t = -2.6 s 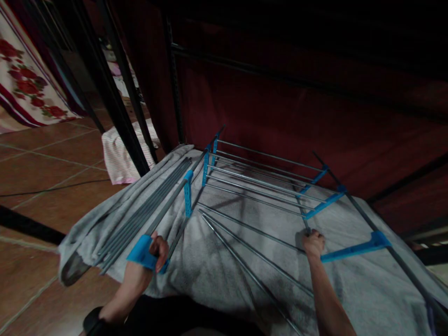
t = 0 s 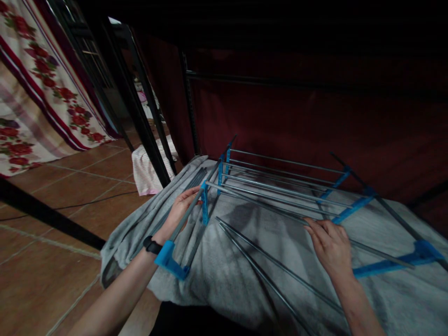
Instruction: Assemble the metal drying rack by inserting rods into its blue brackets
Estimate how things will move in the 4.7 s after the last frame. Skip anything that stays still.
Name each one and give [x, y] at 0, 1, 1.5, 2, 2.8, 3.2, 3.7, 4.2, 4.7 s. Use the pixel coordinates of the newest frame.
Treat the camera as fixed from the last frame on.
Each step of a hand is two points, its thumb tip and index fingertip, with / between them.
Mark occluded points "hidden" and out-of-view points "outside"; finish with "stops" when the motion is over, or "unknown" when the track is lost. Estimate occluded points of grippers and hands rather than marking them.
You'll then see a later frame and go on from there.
metal drying rack with blue brackets: [279, 201] [279, 201] [279, 200] [280, 201] [278, 202] [282, 197] [286, 191] stops
metal rod: [302, 221] [308, 224] [309, 224] [311, 225] [311, 222] [300, 214] [304, 215] [309, 212] [315, 213]
right hand: [307, 229]/[304, 219] [311, 233]/[306, 222] [310, 232]/[306, 221] [310, 233]/[305, 222] [311, 229]/[306, 219] [305, 221]/[300, 214] [301, 222]/[298, 213] [297, 229]/[293, 216] [341, 271]/[322, 255]

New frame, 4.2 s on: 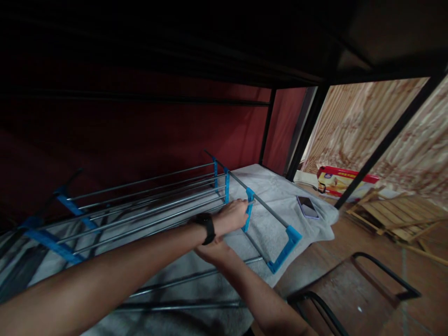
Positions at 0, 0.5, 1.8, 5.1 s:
metal drying rack with blue brackets: [161, 210] [161, 210] [164, 212] [166, 226]
metal rod: [165, 231] [165, 232] [162, 231] [150, 248]
left hand: [244, 213]/[247, 209] [248, 201]/[246, 198] [248, 202]/[243, 207] outside
right hand: [190, 239]/[184, 230] [220, 251]/[206, 250] [266, 211]/[259, 202] [256, 204]/[253, 196]

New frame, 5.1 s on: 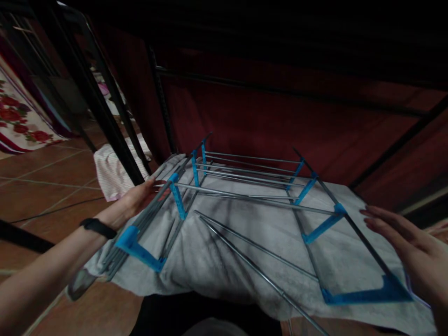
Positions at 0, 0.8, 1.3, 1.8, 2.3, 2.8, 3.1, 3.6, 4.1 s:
metal rod: [255, 245] [255, 245] [255, 245] [255, 245] [255, 245] [255, 245] [255, 245] [249, 238] [251, 238]
metal rod: [257, 271] [253, 254] [256, 247] [257, 241] [252, 232] [256, 224] [251, 218] [248, 214] [248, 214]
left hand: [158, 180]/[168, 187] [162, 235]/[159, 232] [167, 219]/[166, 219] [174, 216]/[175, 216] [177, 217]/[178, 217] [178, 218]/[178, 218] stops
right hand: [364, 223]/[358, 213] [256, 261]/[245, 253] [253, 252]/[246, 245] [255, 248]/[244, 238] [253, 243]/[243, 235] [256, 230]/[248, 224] [249, 228]/[243, 222] [240, 238]/[235, 238] [240, 238]/[234, 236]

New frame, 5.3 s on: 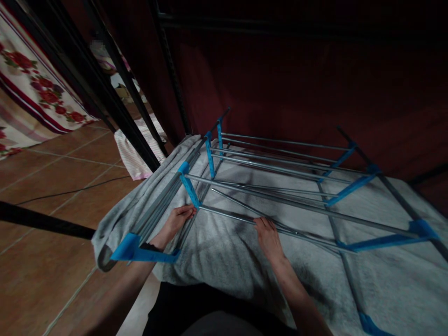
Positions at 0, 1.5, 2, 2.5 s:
metal drying rack with blue brackets: [267, 183] [270, 172] stops
metal rod: [273, 226] [259, 223] [255, 220] [252, 218]
left hand: [197, 211]/[196, 209] [237, 258]/[247, 252] [315, 243]/[325, 240] [317, 242]/[328, 243]

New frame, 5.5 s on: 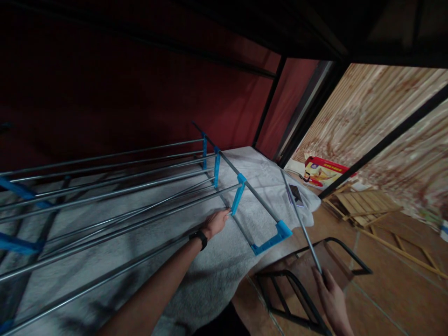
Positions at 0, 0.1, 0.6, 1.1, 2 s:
metal drying rack with blue brackets: [137, 194] [137, 194] [137, 194] [138, 198] [142, 206]
metal rod: [302, 224] [273, 202] [251, 212] hidden hidden
right hand: [316, 274]/[314, 274] [287, 238]/[285, 236] [251, 211]/[248, 206] unknown

